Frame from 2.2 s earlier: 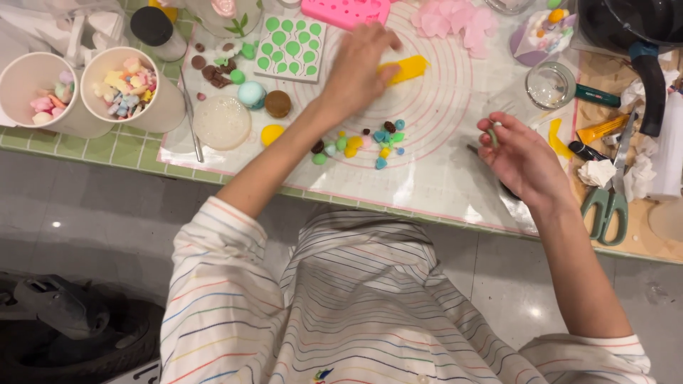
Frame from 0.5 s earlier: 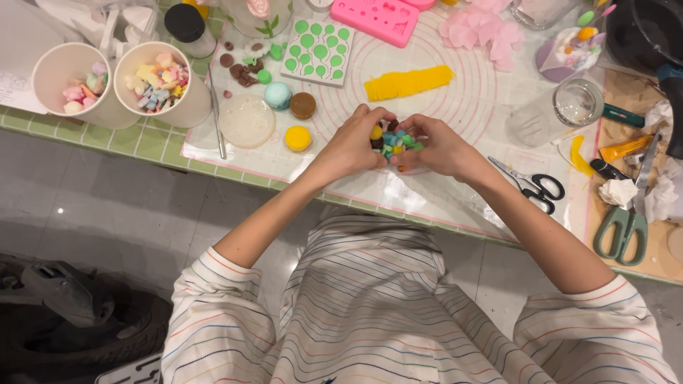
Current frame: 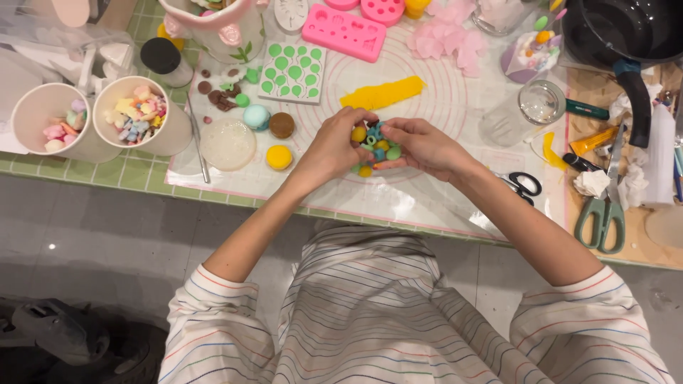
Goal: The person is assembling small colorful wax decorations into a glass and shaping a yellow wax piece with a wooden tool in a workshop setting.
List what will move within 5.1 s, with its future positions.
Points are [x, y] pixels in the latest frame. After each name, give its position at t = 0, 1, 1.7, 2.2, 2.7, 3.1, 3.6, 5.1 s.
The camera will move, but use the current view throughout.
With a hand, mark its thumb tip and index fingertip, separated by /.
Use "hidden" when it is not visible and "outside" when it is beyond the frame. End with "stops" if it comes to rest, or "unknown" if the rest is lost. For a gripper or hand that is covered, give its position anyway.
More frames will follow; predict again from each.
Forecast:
bunch of small colorful wax pieces: [375, 142] outside outside stops
clear drinking glass: [527, 111] [527, 111] [527, 111] [604, 134] [587, 138] [538, 122] [489, 81] [494, 91]
purple cake candle with balloon decorations: [531, 55] [531, 55] [531, 55] [547, 55] [554, 51] [518, 38] [501, 39] [545, 52]
left hand: [368, 158]/[373, 121] outside [546, 76]/[544, 25] [567, 83]/[558, 24] [568, 73]/[553, 15] [537, 65]/outside [508, 70]/outside [517, 84]/outside

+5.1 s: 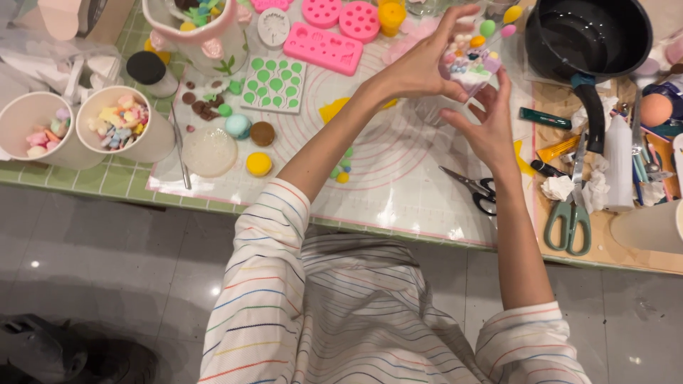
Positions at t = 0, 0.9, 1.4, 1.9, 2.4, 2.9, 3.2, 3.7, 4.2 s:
clear drinking glass: [440, 105] [429, 125] stops
purple cake candle with balloon decorations: [471, 67] [461, 94] stops
light blue wax macaron: [238, 127] [238, 127] [238, 127] [238, 127] [238, 127] [257, 152] [263, 160] stops
brown wax macaron: [263, 133] [263, 133] [263, 133] hidden hidden hidden hidden [290, 150] hidden
yellow wax macaron: [258, 163] [258, 163] [258, 163] [258, 163] [276, 166] [280, 171] [284, 173] [291, 176] [296, 174]
left hand: [462, 98]/[471, 8] [358, 177]/[357, 166] [362, 182]/[355, 163] [360, 176]/[361, 158] [363, 159]/[360, 138] [352, 159]/[350, 137] [351, 159]/[350, 139] [357, 163]/[357, 147] [369, 175]/[367, 153]
right hand: [442, 120]/[490, 65] [402, 157]/[403, 144] [346, 130]/[345, 114] [283, 194]/[244, 138] [285, 182]/[261, 137] [288, 183]/[264, 140] [291, 177]/[269, 145] [286, 173]/[279, 148] [288, 173]/[274, 150]

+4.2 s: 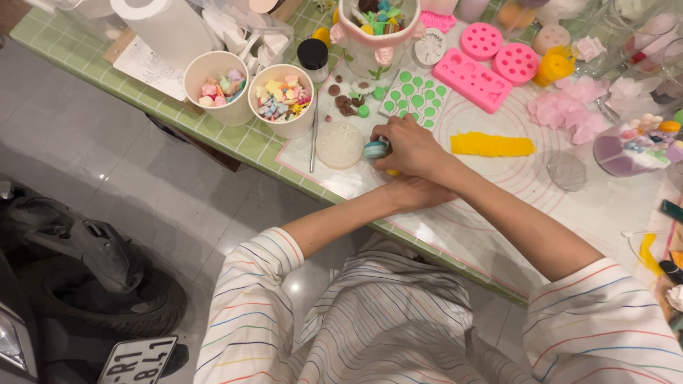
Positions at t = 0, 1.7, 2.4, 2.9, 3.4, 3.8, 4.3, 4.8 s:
yellow wax macaron: [393, 171] [362, 14] [351, 14] stops
bunch of brown wax pieces: [345, 102] [345, 102] [345, 102] [345, 102] [355, 92] [358, 92] [360, 91] [369, 94]
left hand: [457, 193]/[461, 171] outside/[346, 10] [356, 83]/[358, 79] [209, 44]/[208, 30] [358, 101]/[353, 78] [360, 114]/[358, 77] [357, 107]/[355, 89] [352, 109]/[357, 95]
right hand: [383, 167]/[377, 142] [370, 1]/[382, 8] [418, 157]/[419, 149] [423, 164]/[419, 154] [407, 188]/[407, 167] [416, 188]/[409, 178] [412, 184]/[412, 176] [412, 174]/[413, 166]

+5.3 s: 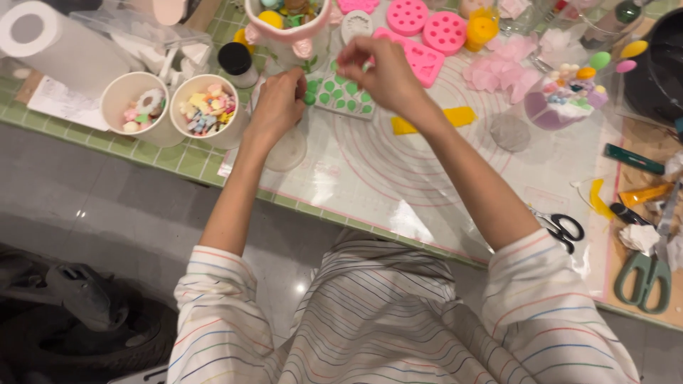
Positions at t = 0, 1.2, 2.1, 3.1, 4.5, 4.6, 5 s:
bunch of green wax pieces: [311, 91] [315, 94] [315, 90] [308, 89] hidden hidden [322, 81]
left hand: [295, 99]/[299, 90] [285, 81]/[285, 71] [295, 100]/[303, 78] [302, 95]/[299, 81] [288, 90]/[288, 79] [287, 82]/[285, 72] outside
right hand: [339, 69]/[343, 62] [317, 112]/[313, 81] [322, 104]/[314, 78] [311, 95]/[308, 81] [316, 92]/[309, 92] [318, 93]/[309, 92] [319, 91]/[315, 85]

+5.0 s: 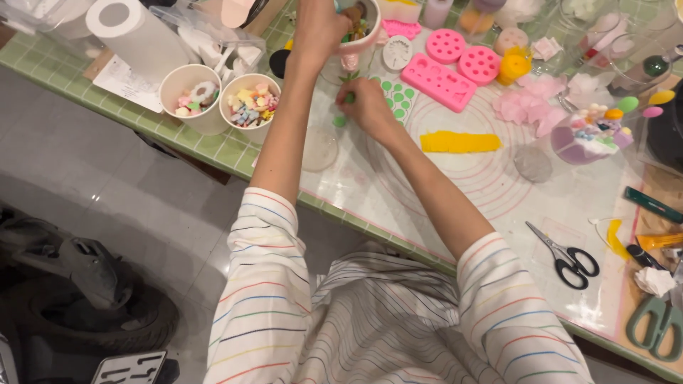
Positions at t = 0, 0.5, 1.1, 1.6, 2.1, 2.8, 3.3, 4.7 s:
bunch of green wax pieces: [349, 99] [352, 13] [348, 32] stops
small black-handled scissors: [565, 258] [565, 258] [565, 258] [565, 258] [577, 251] [561, 272] stops
crumpled white tissue: [652, 282] [652, 282] [652, 282] [652, 282] [652, 282] [652, 282] [652, 282] [627, 262]
left hand: [342, 14]/[334, 5] [334, 132]/[342, 121] [392, 65]/[393, 43] [450, 148]/[465, 129] [507, 232]/[505, 219] [497, 214]/[511, 210] [507, 214]/[511, 210] [627, 206]/[627, 201]
right hand: [345, 109]/[342, 102] [345, 23]/[349, 9] [495, 123]/[480, 119] [575, 255]/[587, 243] [552, 261]/[580, 246] [551, 239]/[561, 231] [549, 234]/[554, 236] [622, 259]/[638, 254]

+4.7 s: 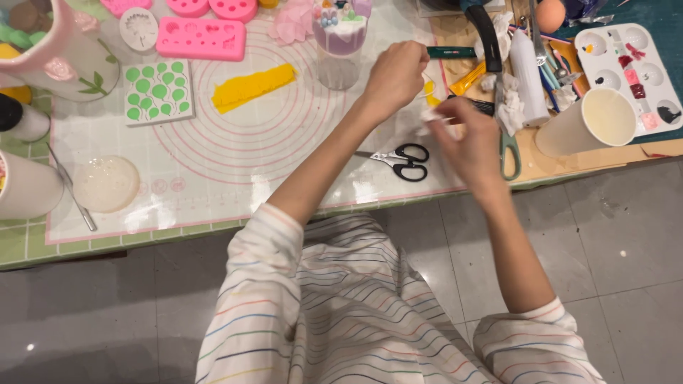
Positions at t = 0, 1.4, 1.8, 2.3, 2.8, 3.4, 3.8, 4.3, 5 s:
crumpled white tissue: [433, 117] [383, 127] [403, 113] hidden hidden hidden hidden [468, 112] [447, 124]
left hand: [424, 65]/[423, 61] [321, 92]/[330, 91] [294, 92]/[303, 91] [306, 102]/[314, 101] [280, 113]/[287, 110] [304, 107]/[311, 105] [336, 107]/[339, 104] [253, 75]/[250, 73] [175, 34]/[148, 13]
right hand: [432, 117]/[440, 105] [402, 130]/[382, 121] [412, 119]/[401, 117] [416, 130]/[412, 125] [377, 121]/[376, 116] [354, 129]/[340, 126] [406, 112]/[391, 109] [473, 108]/[459, 107] [280, 109]/[262, 89]

